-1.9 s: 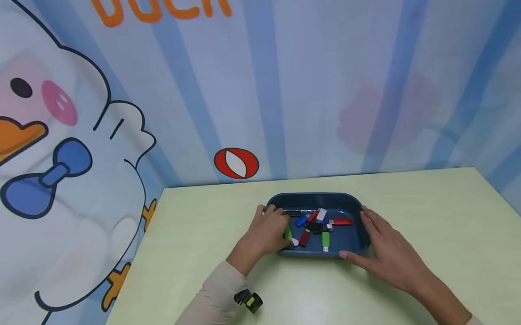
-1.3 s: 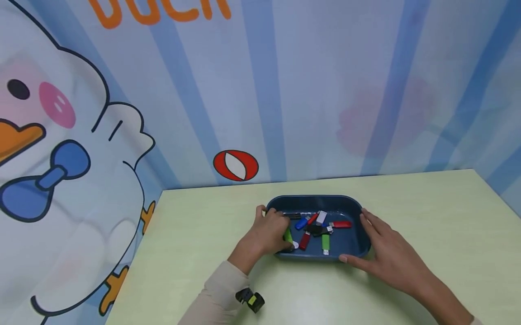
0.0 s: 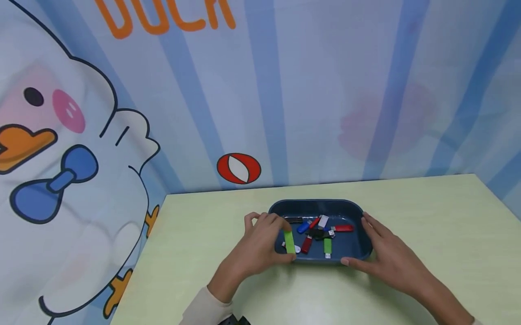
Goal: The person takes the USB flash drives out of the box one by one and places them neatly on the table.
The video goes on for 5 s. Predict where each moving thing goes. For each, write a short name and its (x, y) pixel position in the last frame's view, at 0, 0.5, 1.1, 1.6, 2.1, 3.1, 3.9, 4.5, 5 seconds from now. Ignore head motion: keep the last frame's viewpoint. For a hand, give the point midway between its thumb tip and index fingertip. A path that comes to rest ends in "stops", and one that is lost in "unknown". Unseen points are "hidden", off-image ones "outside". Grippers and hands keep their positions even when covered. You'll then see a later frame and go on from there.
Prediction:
green capped USB flash drive: (289, 242) (283, 258) (279, 277) (280, 284) stops
left hand: (290, 238) (286, 253) (282, 271) (283, 278) (283, 280) (284, 281) (282, 262) (284, 238) (285, 232)

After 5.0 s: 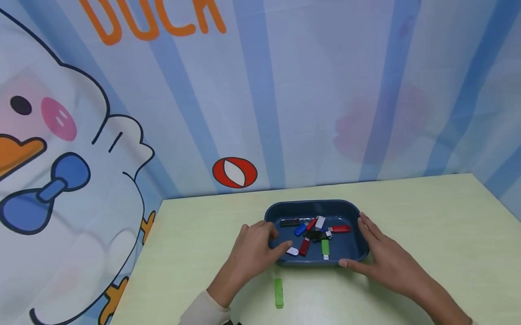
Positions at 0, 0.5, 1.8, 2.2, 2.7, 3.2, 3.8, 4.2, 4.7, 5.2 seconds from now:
left hand: (282, 235) (289, 233) (293, 241) (293, 242) (294, 241) (294, 233) (293, 230) (295, 230) (294, 234) (295, 238)

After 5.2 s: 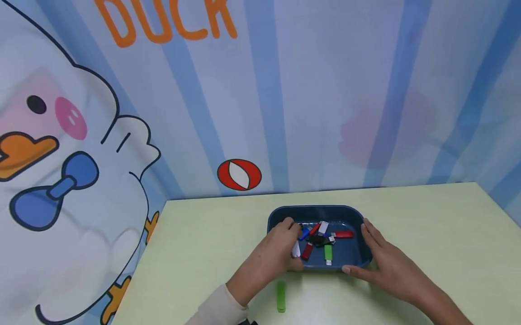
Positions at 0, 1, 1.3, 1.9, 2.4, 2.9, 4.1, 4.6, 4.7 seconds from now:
white USB flash drive with red band: (296, 249) (301, 259) (302, 265) (301, 279) (301, 287) (299, 294) (301, 302) stops
left hand: (299, 242) (304, 254) (306, 261) (305, 274) (305, 280) (301, 288) (302, 297) stops

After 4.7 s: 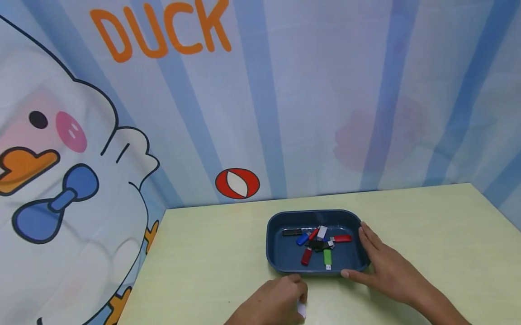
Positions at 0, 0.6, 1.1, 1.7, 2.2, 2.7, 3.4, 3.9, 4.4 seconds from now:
left hand: (303, 303) (303, 303) (305, 303) (306, 301) (309, 279) (303, 255) (302, 246) (303, 247) (305, 249)

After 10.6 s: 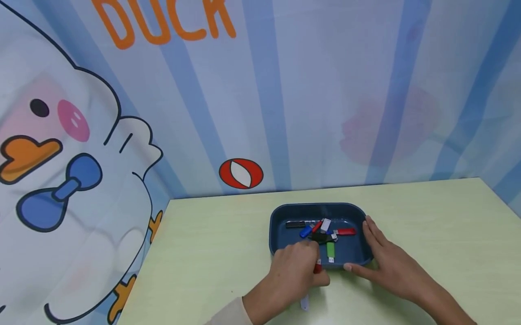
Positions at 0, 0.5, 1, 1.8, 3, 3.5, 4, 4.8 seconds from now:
dark red USB flash drive: (317, 267) (321, 275) (323, 282) (325, 290) (327, 297) hidden hidden hidden
left hand: (317, 262) (321, 270) (323, 275) (323, 283) (325, 290) (327, 290) (326, 288) (327, 286)

